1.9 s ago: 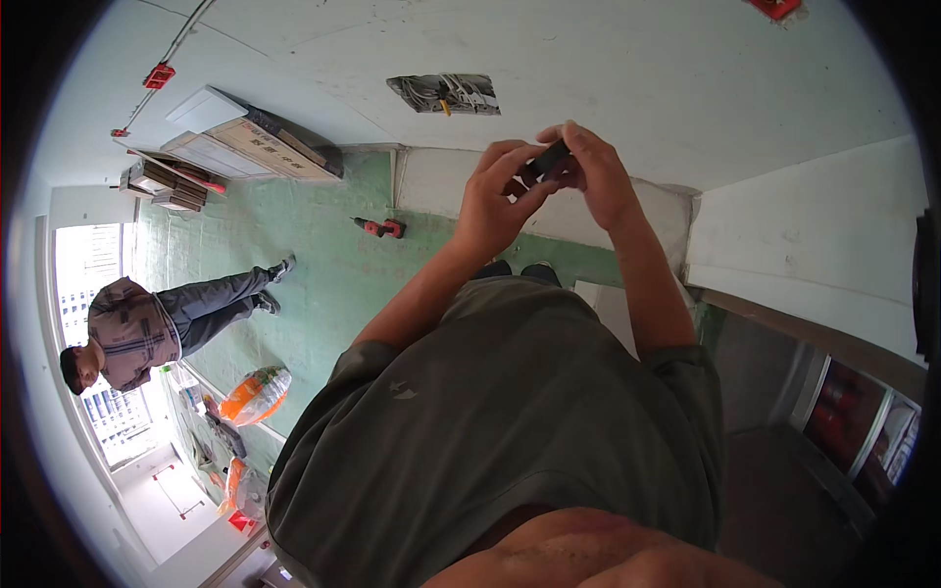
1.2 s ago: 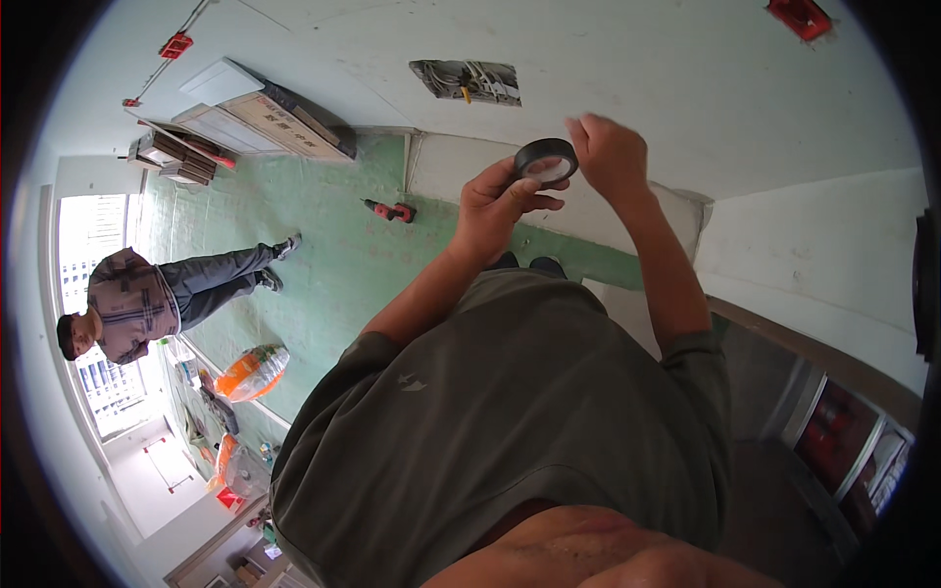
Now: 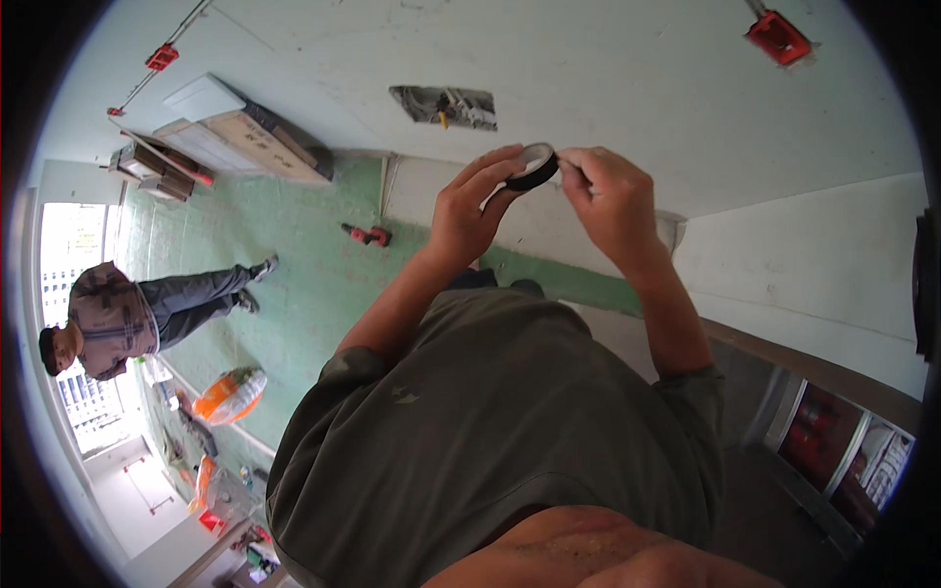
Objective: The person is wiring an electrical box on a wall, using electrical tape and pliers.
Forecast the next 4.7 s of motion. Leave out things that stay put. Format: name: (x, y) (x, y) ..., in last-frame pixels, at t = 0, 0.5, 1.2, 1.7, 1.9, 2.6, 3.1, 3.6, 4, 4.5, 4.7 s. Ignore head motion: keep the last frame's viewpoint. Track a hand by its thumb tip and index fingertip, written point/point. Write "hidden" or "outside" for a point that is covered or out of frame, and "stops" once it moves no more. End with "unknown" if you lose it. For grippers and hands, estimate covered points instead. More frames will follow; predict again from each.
black electrical tape roll: (531, 166) (576, 55) outside outside outside outside outside outside outside outside outside
left hand: (517, 188)/(522, 161) (568, 51)/(583, 45) outside outside outside outside outside outside outside stops
right hand: (565, 166)/(568, 157) (615, 52)/(616, 51) outside outside outside outside outside outside outside outside outside

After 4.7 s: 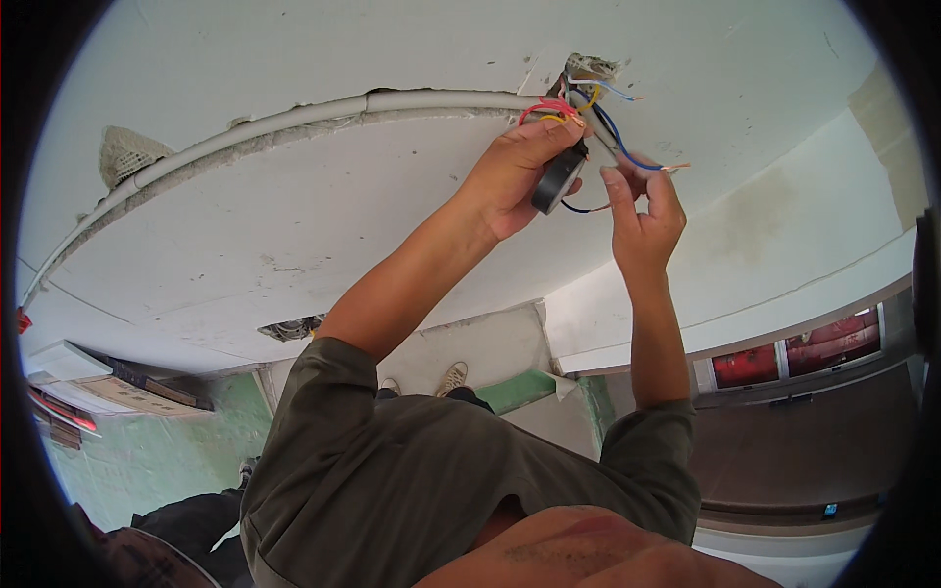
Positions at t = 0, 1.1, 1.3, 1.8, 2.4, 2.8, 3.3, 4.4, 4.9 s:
black electrical tape roll: (557, 179) (563, 173) (566, 183) (598, 177) (620, 161) (609, 164) (556, 173) (600, 163) (605, 177)
blue wire: (625, 150) (653, 116) stops
left hand: (575, 120)/(588, 133) (574, 125)/(585, 133) (571, 123)/(586, 130) (578, 120)/(589, 128) (567, 140)/(574, 144) (571, 160)/(562, 127) (549, 154)/(539, 130) (561, 118)/(596, 123) (559, 123)/(580, 131)
right hand: (613, 176)/(618, 161) (580, 203)/(562, 185) (588, 192)/(573, 165) (609, 188)/(613, 203) (628, 169)/(637, 147) (618, 178)/(632, 165) (548, 193)/(559, 204) (624, 171)/(620, 143) (615, 196)/(628, 177)

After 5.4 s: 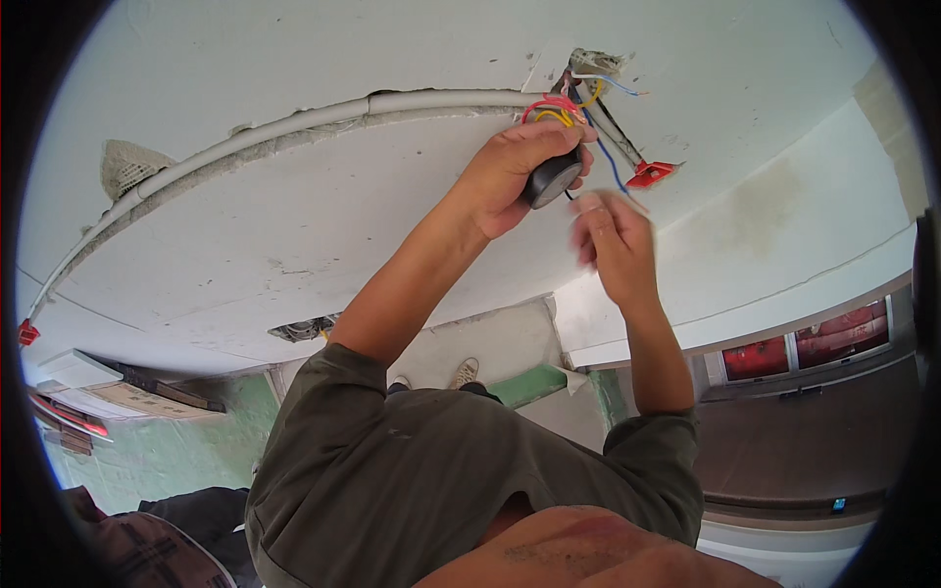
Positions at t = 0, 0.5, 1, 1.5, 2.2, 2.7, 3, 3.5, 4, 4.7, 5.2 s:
black electrical tape roll: (553, 179) (552, 182) (548, 181) (566, 175) (599, 173) (542, 158) (499, 144) (496, 127) (532, 136) (565, 137) (553, 138)
spliced yellow wires: (554, 116) (558, 117) (556, 116) (561, 116) (547, 114) (552, 108) (552, 108) (552, 108) (552, 108) (546, 113) (531, 105)
blue wire: (609, 156) (618, 167) (643, 104) (606, 140) stops
left hand: (569, 127)/(591, 135) (575, 133)/(591, 134) (567, 130)/(584, 135) (574, 131)/(591, 136) (559, 153)/(564, 133) (529, 132)/(523, 110) (531, 130)/(490, 113) (537, 143)/(469, 93) (523, 136)/(533, 115) (535, 134)/(536, 165) (533, 125)/(523, 163)
right hand: (564, 219)/(554, 230) (619, 169)/(621, 149) (685, 103)/(656, 94) (571, 204)/(557, 186) (603, 193)/(630, 176) (521, 178)/(540, 174) (486, 166)/(469, 167) (526, 161)/(509, 168) (545, 157)/(568, 118) (573, 145)/(573, 124) (562, 148)/(560, 134)

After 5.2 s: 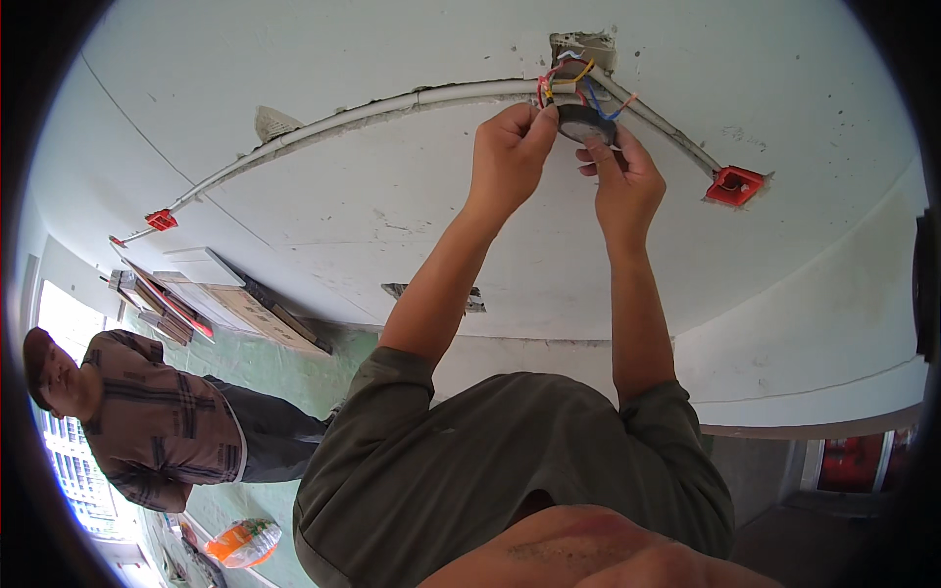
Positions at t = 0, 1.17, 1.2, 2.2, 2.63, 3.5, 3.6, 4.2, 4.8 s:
black electrical tape roll: (587, 125) (548, 118) (552, 119) (606, 111) (571, 135) (544, 120) (557, 119) (601, 109) (585, 131)
left hand: (553, 110)/(548, 143) (538, 138)/(521, 102) (542, 140)/(524, 99) (554, 104)/(562, 138) (545, 125)/(545, 133) (532, 134)/(524, 103) (540, 141)/(538, 106) (556, 105)/(578, 137) (579, 149)/(577, 142)
right hand: (594, 133)/(598, 123) (574, 135)/(577, 124) (580, 135)/(587, 118) (612, 119)/(624, 94) (576, 149)/(598, 174) (576, 135)/(582, 135) (587, 136)/(593, 121) (620, 127)/(625, 93) (602, 147)/(614, 124)

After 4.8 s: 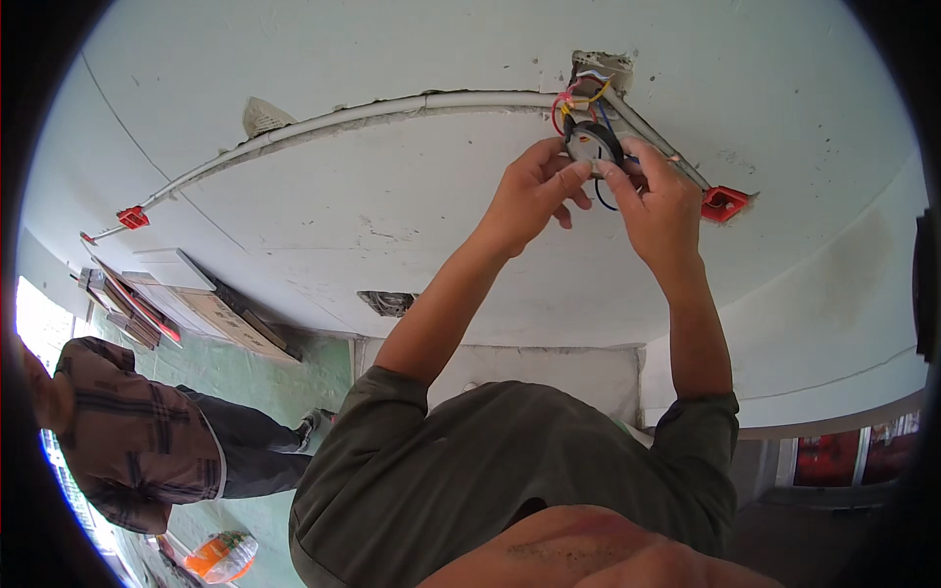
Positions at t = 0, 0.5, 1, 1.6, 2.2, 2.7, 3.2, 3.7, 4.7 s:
black electrical tape roll: (593, 148) (569, 156) (567, 140) (633, 130) (608, 164) (586, 158) (604, 157) (627, 157) (627, 172)
spliced yellow wires: (566, 109) (566, 109) (566, 109) (575, 105) (577, 109) (579, 109) (578, 115) (582, 114) (585, 111)
left hand: (585, 166)/(580, 158) (561, 160)/(560, 150) (556, 164)/(540, 130) (580, 110)/(600, 119) (583, 111)/(604, 119) (595, 114)/(608, 123) (590, 129)/(605, 141) (602, 135)/(602, 156) (602, 129)/(604, 147)
right hand: (610, 165)/(622, 143) (613, 205)/(614, 181) (579, 164)/(588, 132) (652, 141)/(665, 119) (624, 185)/(630, 203) (580, 199)/(567, 168) (605, 183)/(614, 161) (612, 143)/(624, 172) (634, 137)/(636, 171)

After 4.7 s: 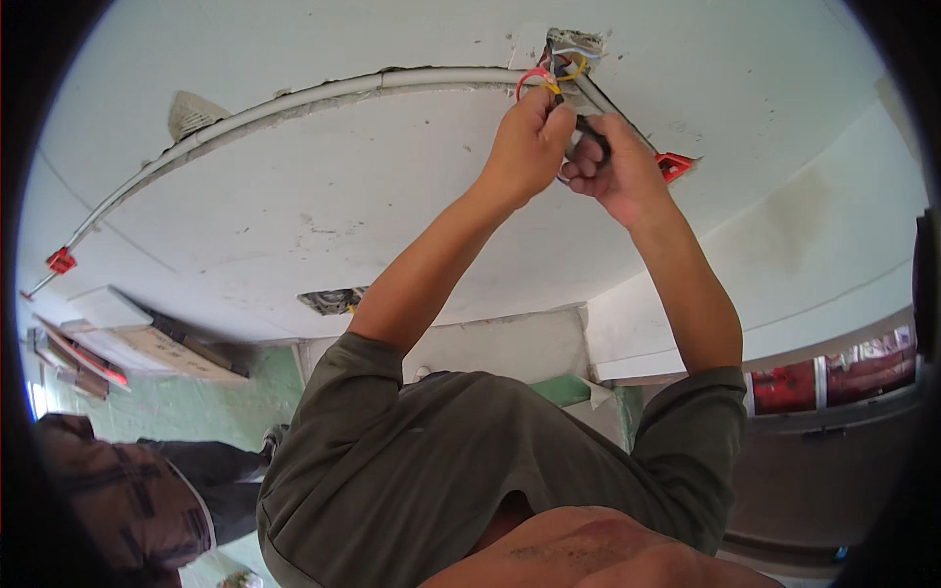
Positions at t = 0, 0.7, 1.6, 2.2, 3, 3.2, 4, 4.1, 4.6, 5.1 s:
black electrical tape roll: (588, 147) (632, 305) (519, 336) (453, 286) (574, 210) (569, 193) (552, 195) (551, 197) (448, 295) (369, 352)
blue wire: (588, 122) (588, 122) (588, 122) (588, 122) (600, 117) (585, 111) (574, 126) (573, 123) (574, 136) (574, 136)
left hand: (564, 106)/(564, 123) (494, 107)/(479, 112) (528, 324)/(527, 315) (487, 268)/(479, 266) (580, 174)/(590, 127) (567, 158)/(590, 127) (556, 152)/(572, 130) (555, 151)/(570, 125) (455, 277)/(461, 263) (369, 349)/(367, 340)
right hand: (594, 113)/(598, 146) (638, 297)/(628, 316) (563, 330)/(553, 314) (574, 158)/(579, 129) (618, 152)/(621, 135) (607, 164)/(610, 149) (643, 118)/(637, 97) (640, 113)/(635, 92) (667, 160)/(663, 140) (566, 262)/(556, 248)

